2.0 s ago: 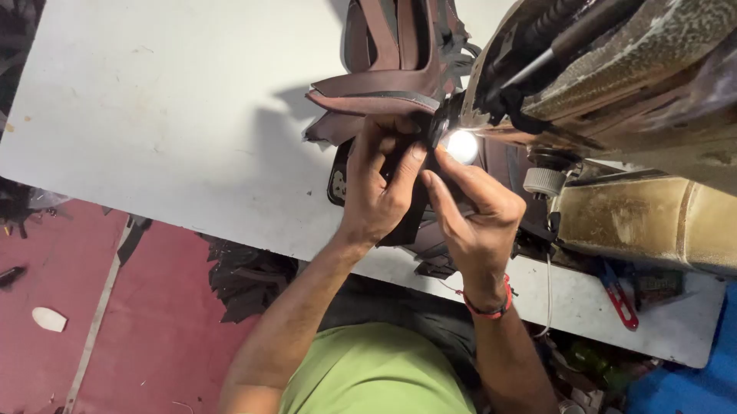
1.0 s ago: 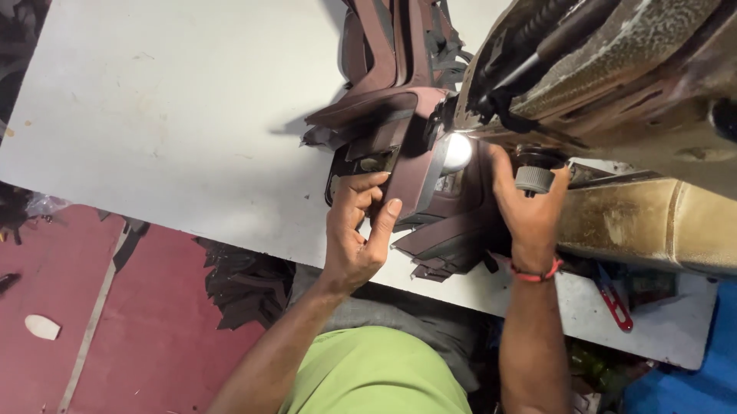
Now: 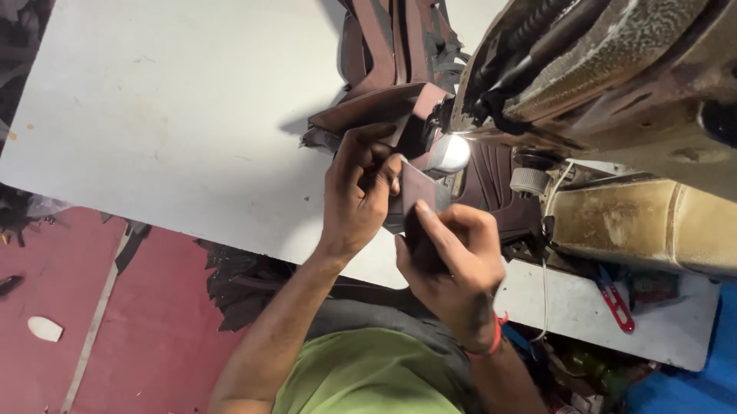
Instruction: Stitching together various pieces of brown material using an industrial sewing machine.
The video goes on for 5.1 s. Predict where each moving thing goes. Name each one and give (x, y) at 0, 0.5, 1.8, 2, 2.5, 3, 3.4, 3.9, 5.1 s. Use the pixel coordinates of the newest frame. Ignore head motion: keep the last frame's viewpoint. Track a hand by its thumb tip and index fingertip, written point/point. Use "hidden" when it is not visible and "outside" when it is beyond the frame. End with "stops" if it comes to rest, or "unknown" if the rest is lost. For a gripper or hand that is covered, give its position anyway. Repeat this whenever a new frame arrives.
brown V-shaped fabric piece: (397, 103) (357, 107) (357, 107) (357, 107) hidden hidden hidden hidden hidden
brown V-shaped fabric piece: (424, 221) (397, 224) (408, 168) (407, 163) (417, 141) (412, 109) (392, 100) (404, 106) (409, 118)
left hand: (399, 157)/(394, 134) (400, 152)/(392, 124) (391, 216)/(390, 188) (396, 201)/(393, 174) (405, 164)/(407, 134) (397, 143)/(402, 116) (411, 145)/(413, 130) (406, 161)/(402, 144) (404, 209)/(387, 171)
right hand: (403, 237)/(423, 204) (417, 192)/(440, 158) (420, 177)/(429, 152) (414, 193)/(426, 154) (418, 198)/(419, 175) (451, 181)/(437, 149) (733, 314)/outside (680, 283)/outside (422, 174)/(432, 149)

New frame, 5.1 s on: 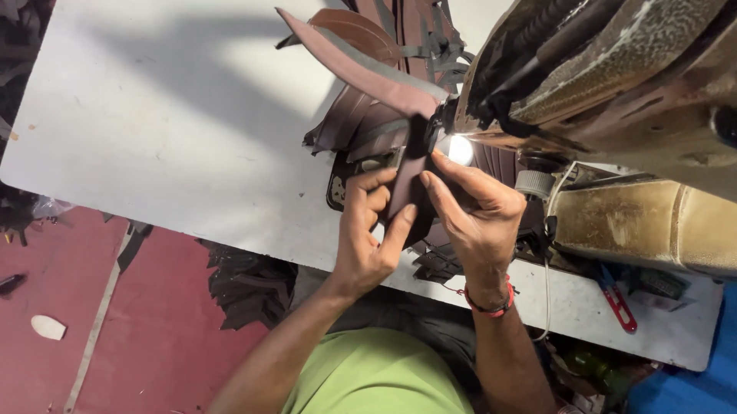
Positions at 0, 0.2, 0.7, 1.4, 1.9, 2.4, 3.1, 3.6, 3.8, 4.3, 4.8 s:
brown V-shaped fabric piece: (417, 121) (421, 114) (433, 107) (445, 88) (425, 67) (425, 67) hidden hidden hidden hidden hidden
brown V-shaped fabric piece: hidden hidden (497, 221) (430, 226) (409, 229) (407, 199) (412, 172) (421, 161) (419, 152) (421, 130) (399, 115)
left hand: (410, 211)/(392, 173) (404, 222)/(387, 187) (405, 200)/(391, 173) (407, 166)/(399, 165) (411, 162)/(406, 145) (407, 204)/(392, 160) (396, 220)/(396, 189) (401, 187)/(402, 159) (407, 173)/(406, 150) (397, 146)/(410, 120) (416, 147)/(409, 132)
right hand: (428, 176)/(438, 152) (426, 178)/(437, 151) (508, 168)/(529, 166) (410, 251)/(436, 212) (427, 200)/(447, 169) (422, 179)/(434, 146) (425, 180)/(433, 152) (405, 218)/(425, 180) (417, 206)/(421, 182) (431, 182)/(427, 158) (734, 321)/(728, 324)

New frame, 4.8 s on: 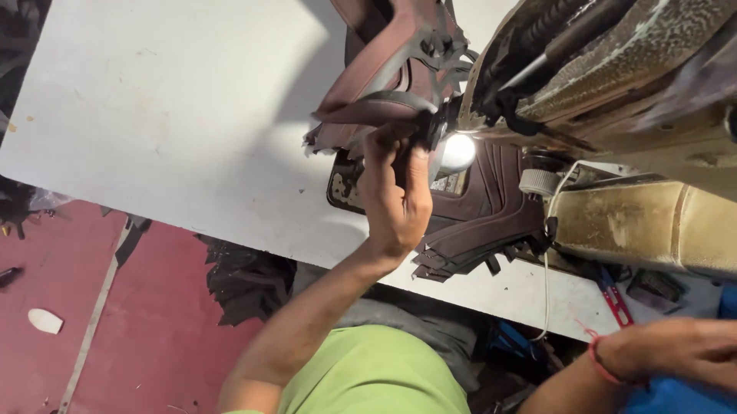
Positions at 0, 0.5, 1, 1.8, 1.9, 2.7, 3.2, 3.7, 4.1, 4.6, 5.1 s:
brown V-shaped fabric piece: (403, 115) (428, 123) (420, 123) (413, 137) (412, 135) (415, 125) (426, 111) (413, 88) stops
brown V-shaped fabric piece: hidden hidden hidden hidden hidden (499, 224) (485, 237) (424, 225) (407, 226) (411, 203) (414, 173)
left hand: (420, 147)/(413, 132) (418, 151)/(422, 130) (417, 146)/(416, 130) (403, 209)/(386, 174) (402, 225)/(383, 190) (401, 199)/(388, 173) (409, 167)/(402, 167) (411, 170)/(406, 148) (412, 146)/(407, 132) (404, 246)/(395, 203) (395, 219)/(396, 187)
right hand: (735, 326)/(729, 328) (686, 278)/outside (520, 221)/(525, 212) (427, 174)/(438, 151) (427, 175)/(438, 151) (507, 170)/(530, 175) (463, 258)/(502, 226) (401, 217)/(429, 177) (424, 199)/(438, 160) (430, 182)/(439, 153) (426, 184)/(436, 155)

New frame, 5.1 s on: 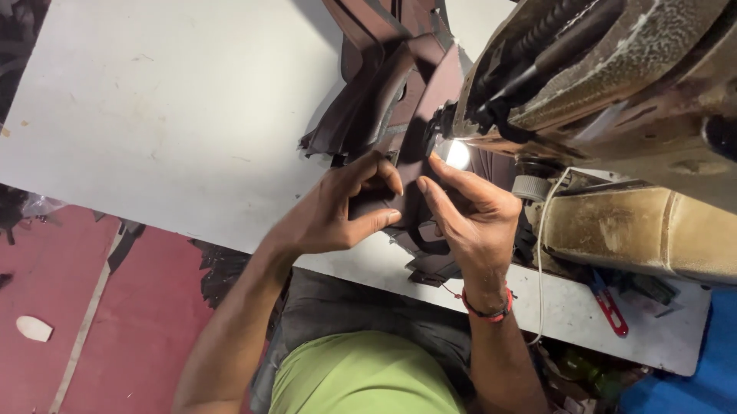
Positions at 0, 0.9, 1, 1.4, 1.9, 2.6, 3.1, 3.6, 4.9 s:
brown V-shaped fabric piece: (412, 173) (428, 134) (427, 130) (415, 110) (421, 106) (420, 109) (410, 124) (423, 121) (441, 96)
left hand: (393, 218)/(395, 186) (406, 161)/(415, 129) (404, 154)/(416, 123) (406, 148)/(405, 124) (409, 150)/(416, 121) (413, 153)/(410, 131) (412, 160)/(408, 142) (396, 224)/(381, 194) (416, 161)/(411, 139)
right hand: (424, 184)/(434, 155) (432, 198)/(425, 172) (435, 194)/(427, 167) (492, 192)/(485, 169) (666, 290)/(729, 312) (507, 214)/(517, 198) (424, 182)/(435, 158) (429, 187)/(436, 160) (496, 213)/(536, 185)

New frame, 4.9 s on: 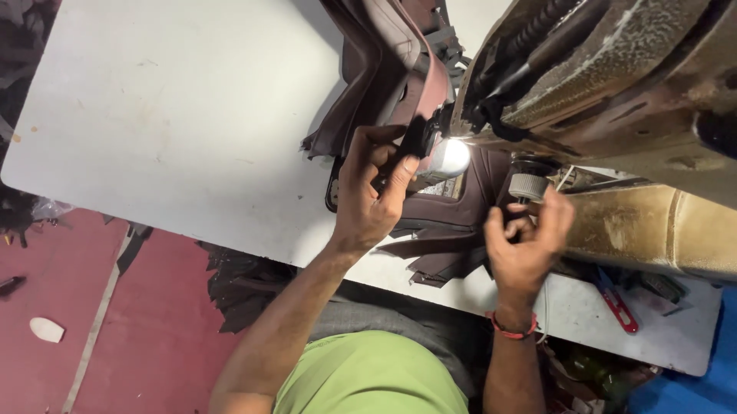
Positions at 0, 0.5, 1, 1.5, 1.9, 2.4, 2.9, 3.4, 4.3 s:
brown V-shaped fabric piece: (433, 92) (436, 88) (422, 76) (422, 76) (422, 76) (422, 76) hidden hidden hidden
brown V-shaped fabric piece: (474, 213) (471, 207) (453, 214) (412, 241) (409, 236) (405, 208) (404, 199) (408, 171) (416, 131)
left hand: (413, 158)/(409, 136) (414, 152)/(408, 125) (455, 222)/(440, 203) (409, 197)/(409, 170) (413, 169)/(411, 142) (403, 229)/(397, 198) (393, 242)/(388, 210) (394, 212)/(391, 186) (399, 154)/(408, 132)
right hand: (497, 211)/(537, 183) (473, 191)/(495, 158) (433, 260)/(441, 239) (427, 217)/(454, 182) (425, 191)/(434, 156) (424, 177)/(433, 151) (424, 177)/(432, 151) (420, 186)/(429, 156) (422, 186)/(417, 166)

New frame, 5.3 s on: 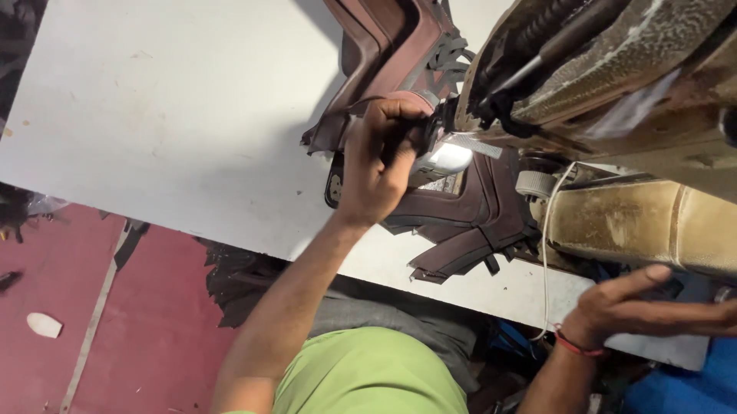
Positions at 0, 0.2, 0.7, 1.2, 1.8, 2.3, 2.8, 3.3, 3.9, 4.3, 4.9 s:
brown V-shaped fabric piece: (412, 115) (413, 117) (406, 123) (399, 134) (401, 136) (407, 126) (410, 111) (396, 103) stops
brown V-shaped fabric piece: hidden hidden hidden hidden hidden (492, 218) (485, 241) (416, 230) (399, 232) (399, 216) (410, 188)
left hand: (412, 138)/(413, 122) (413, 146)/(412, 132) (412, 151)/(407, 139) (412, 155)/(408, 130) (391, 227)/(376, 191) (397, 203)/(385, 172) (401, 182)/(393, 153) (390, 168)/(387, 146) (405, 151)/(404, 126) (403, 203)/(391, 186) (395, 229)/(392, 201)
right hand: (670, 279)/(736, 315) (663, 269)/outside (678, 282)/(682, 263) (424, 181)/(434, 153) (439, 178)/(442, 159) (485, 182)/(503, 161) (473, 249)/(509, 214) (399, 234)/(422, 185) (422, 195)/(434, 158) (422, 187)/(433, 156) (425, 183)/(434, 154)

